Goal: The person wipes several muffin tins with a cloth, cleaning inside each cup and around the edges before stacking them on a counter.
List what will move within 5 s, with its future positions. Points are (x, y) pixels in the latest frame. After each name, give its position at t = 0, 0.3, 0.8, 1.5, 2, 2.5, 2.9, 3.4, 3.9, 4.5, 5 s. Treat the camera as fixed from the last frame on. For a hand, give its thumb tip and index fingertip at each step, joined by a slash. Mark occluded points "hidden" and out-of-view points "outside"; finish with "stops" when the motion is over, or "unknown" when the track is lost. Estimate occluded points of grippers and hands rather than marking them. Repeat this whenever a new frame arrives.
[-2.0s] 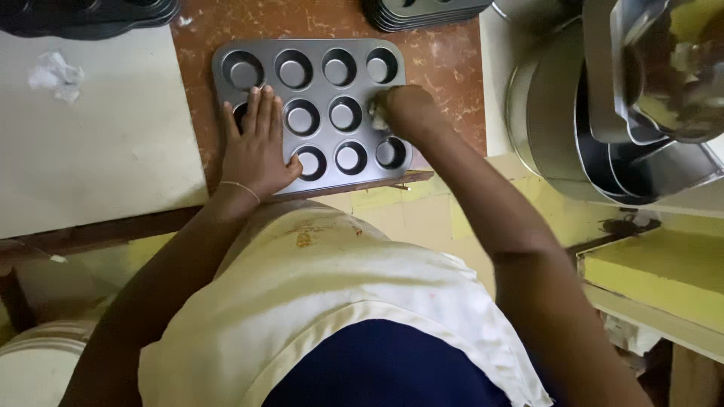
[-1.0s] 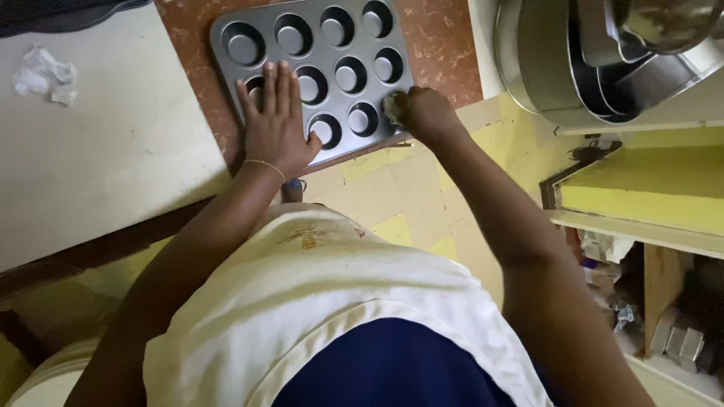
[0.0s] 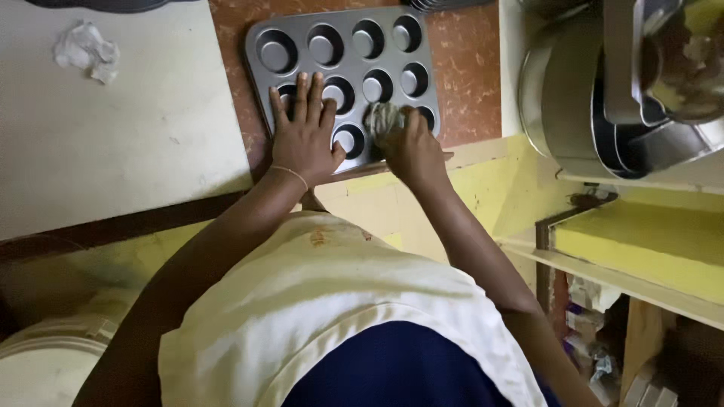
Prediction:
gray twelve-cup muffin tin: (348, 92) (354, 95) (353, 98) (350, 98) (352, 99) (348, 105) (347, 111) (357, 107) (357, 107) (357, 98) (352, 113)
grayish-white wiping cloth: (385, 120) (385, 145) (392, 96) (380, 88) (332, 99) (300, 53) (282, 59) (295, 91) (287, 118) (301, 94) (315, 70)
left hand: (337, 144)/(330, 102) (338, 144)/(335, 103) (336, 150)/(333, 107) (338, 154)/(336, 101) (327, 135)/(302, 85) (307, 128)/(258, 85) (308, 128)/(262, 86) (278, 79)/(265, 76) (277, 71)/(258, 84) (274, 69)/(264, 76) (281, 83)/(245, 48)
right hand: (381, 141)/(406, 113) (398, 148)/(389, 127) (409, 94)/(427, 86) (390, 88)/(396, 91) (338, 126)/(340, 104) (301, 59)/(313, 33) (288, 53)/(300, 65) (298, 122)/(283, 104) (298, 144)/(288, 112) (298, 164)/(305, 153) (295, 88)/(318, 77)

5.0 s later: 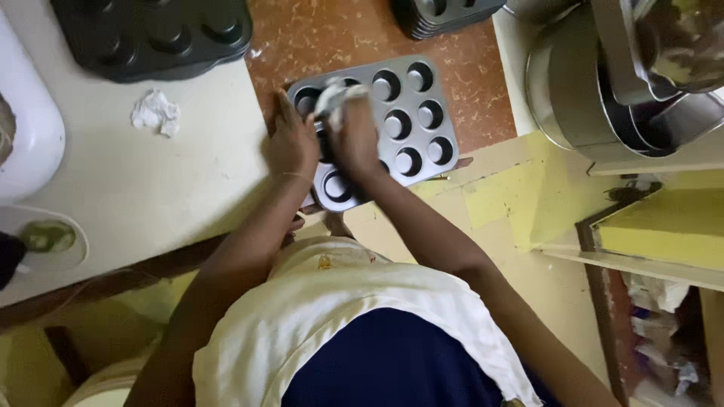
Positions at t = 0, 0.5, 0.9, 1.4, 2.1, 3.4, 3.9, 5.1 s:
grayish-white wiping cloth: (337, 98) (342, 86) (354, 87) (429, 90) (384, 77) (478, 141) (437, 102) (421, 139)
left hand: (309, 114)/(278, 90) (303, 108)/(287, 82) (304, 110)/(289, 84) (304, 106)/(285, 86) (309, 105)/(292, 80) (290, 118)/(293, 115) (289, 121)/(283, 123) (294, 115)/(290, 122)
right hand: (322, 116)/(340, 104) (345, 98)/(351, 77) (348, 97)/(351, 70) (439, 86)/(452, 84) (377, 89)/(386, 61) (473, 146)/(487, 133) (451, 98)/(454, 93) (419, 142)/(433, 136)

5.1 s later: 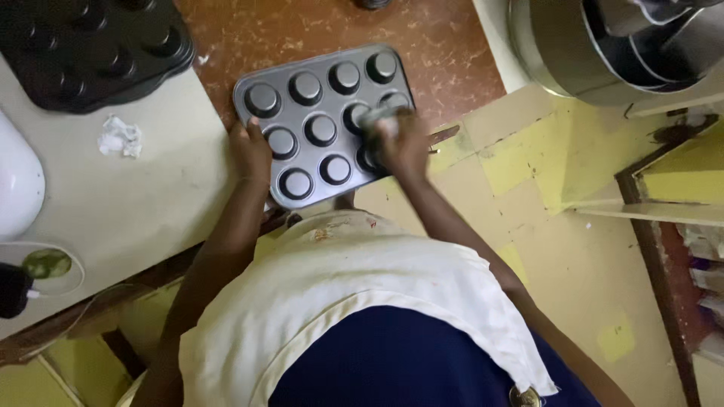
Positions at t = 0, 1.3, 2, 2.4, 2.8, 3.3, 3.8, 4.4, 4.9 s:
gray twelve-cup muffin tin: (333, 124) (337, 136) (337, 132) (335, 136) (340, 141) (335, 132) (329, 123) (327, 119) (327, 114)
grayish-white wiping cloth: (382, 119) (323, 67) (355, 66) (368, 65) (380, 126) (325, 109) (338, 146) (314, 163) (395, 152)
left hand: (252, 116)/(251, 123) (260, 123)/(259, 130) (261, 123)/(262, 129) (258, 122)/(260, 133) (263, 122)/(261, 135) (253, 119)/(259, 133) (249, 117)/(252, 125) (249, 116)/(251, 125) (243, 114)/(249, 118)
right hand: (379, 123)/(395, 113) (333, 68)/(342, 69) (352, 60)/(351, 51) (372, 96)/(367, 80) (382, 136)/(389, 135) (325, 128)/(322, 97) (342, 158)/(345, 138) (311, 179)/(314, 161) (394, 141)/(406, 136)

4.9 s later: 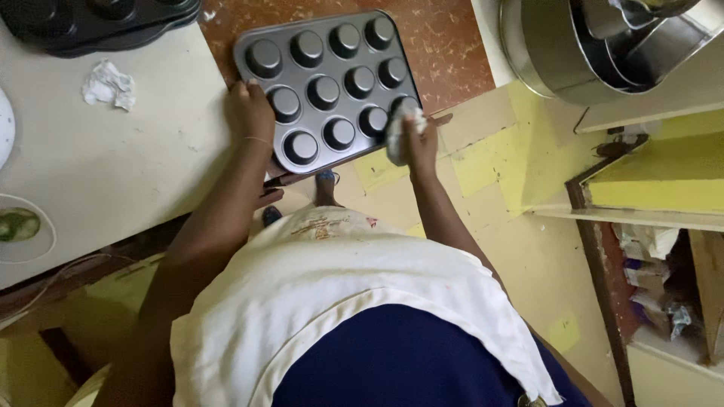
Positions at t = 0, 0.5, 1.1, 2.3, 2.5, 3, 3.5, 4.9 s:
grayish-white wiping cloth: (404, 130) (347, 152) (311, 119) (282, 160) (286, 131) (255, 98) (288, 105) (265, 74)
left hand: (249, 80)/(253, 86) (251, 76)/(246, 81) (252, 73)/(247, 79) (254, 76)/(255, 80) (252, 84)/(235, 71) (231, 79)/(249, 86) (248, 87)/(256, 87) (246, 89)/(248, 90)
right hand: (406, 118)/(415, 115) (350, 149)/(358, 150) (320, 132)/(317, 119) (283, 164)/(282, 128) (286, 123)/(293, 102) (263, 120)/(250, 103) (283, 110)/(293, 91) (269, 86)/(290, 72)

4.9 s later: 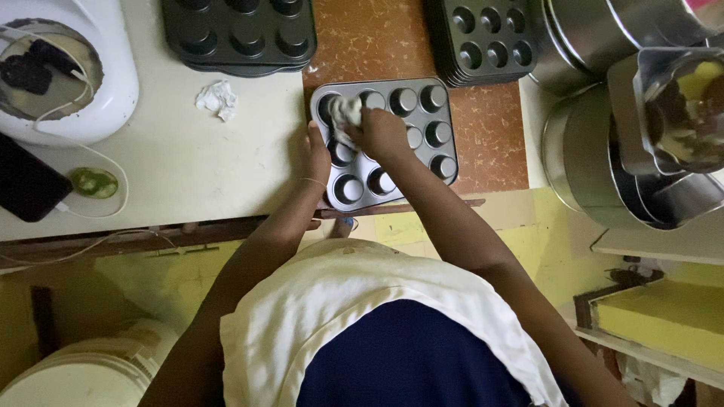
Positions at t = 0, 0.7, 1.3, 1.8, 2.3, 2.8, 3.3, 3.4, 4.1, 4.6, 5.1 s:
gray twelve-cup muffin tin: (385, 141) (392, 137) (392, 137) (391, 134) (391, 136) (387, 136) (403, 128) (407, 125) (400, 172) (459, 179) (487, 144)
grayish-white wiping cloth: (345, 115) (384, 172) (373, 171) (347, 203) (416, 174) (448, 160) (507, 162) (503, 161) (513, 181) (536, 193) (554, 204)
left hand: (320, 123)/(320, 124) (318, 115)/(317, 116) (313, 116)/(320, 118) (314, 113)/(317, 114) (316, 113)/(316, 115) (311, 114)/(313, 115) (315, 110)/(313, 111) (321, 105)/(322, 106) (282, 128)/(298, 133) (485, 132)/(426, 140) (392, 160)/(392, 156)
right hand: (345, 126)/(364, 120) (384, 187)/(389, 159) (364, 199)/(378, 168) (350, 218)/(348, 192) (409, 174)/(425, 163) (441, 170)/(459, 156) (519, 144)/(515, 148) (512, 148)/(504, 154) (510, 178)/(525, 170) (516, 204)/(538, 173) (547, 194)/(562, 184)

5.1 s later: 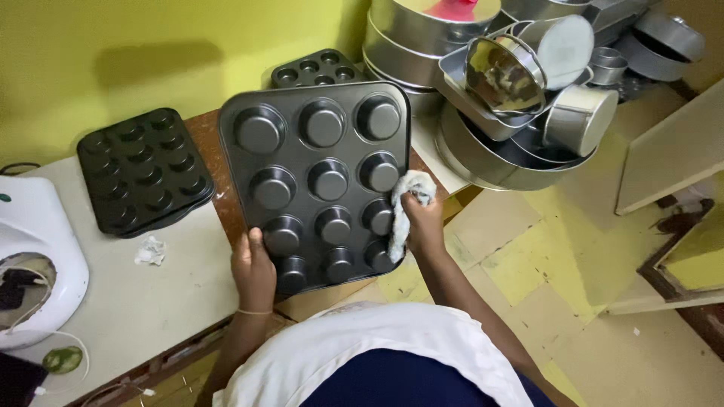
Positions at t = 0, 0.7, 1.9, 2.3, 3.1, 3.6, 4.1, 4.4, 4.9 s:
gray twelve-cup muffin tin: (322, 187) (320, 212) (265, 170) (295, 195) (311, 193) (323, 240) (296, 185) (320, 189) (298, 174)
grayish-white wiping cloth: (409, 201) (420, 168) (396, 195) (389, 179) (418, 151) (378, 243) (435, 154) (336, 160) (286, 218)
left hand: (253, 234)/(263, 231) (242, 227)/(243, 235) (233, 257)/(225, 235) (224, 244)/(241, 245) (216, 234)/(223, 213) (269, 244)/(279, 242) (262, 230)/(259, 216) (278, 229)/(286, 220) (252, 224)/(268, 207)
right hand: (395, 197)/(408, 184) (412, 185)/(406, 154) (387, 184)/(394, 176) (381, 184)/(387, 169) (390, 173)/(397, 136) (360, 247)/(362, 236) (424, 158)/(448, 132) (329, 181)/(341, 150) (289, 237)/(281, 218)

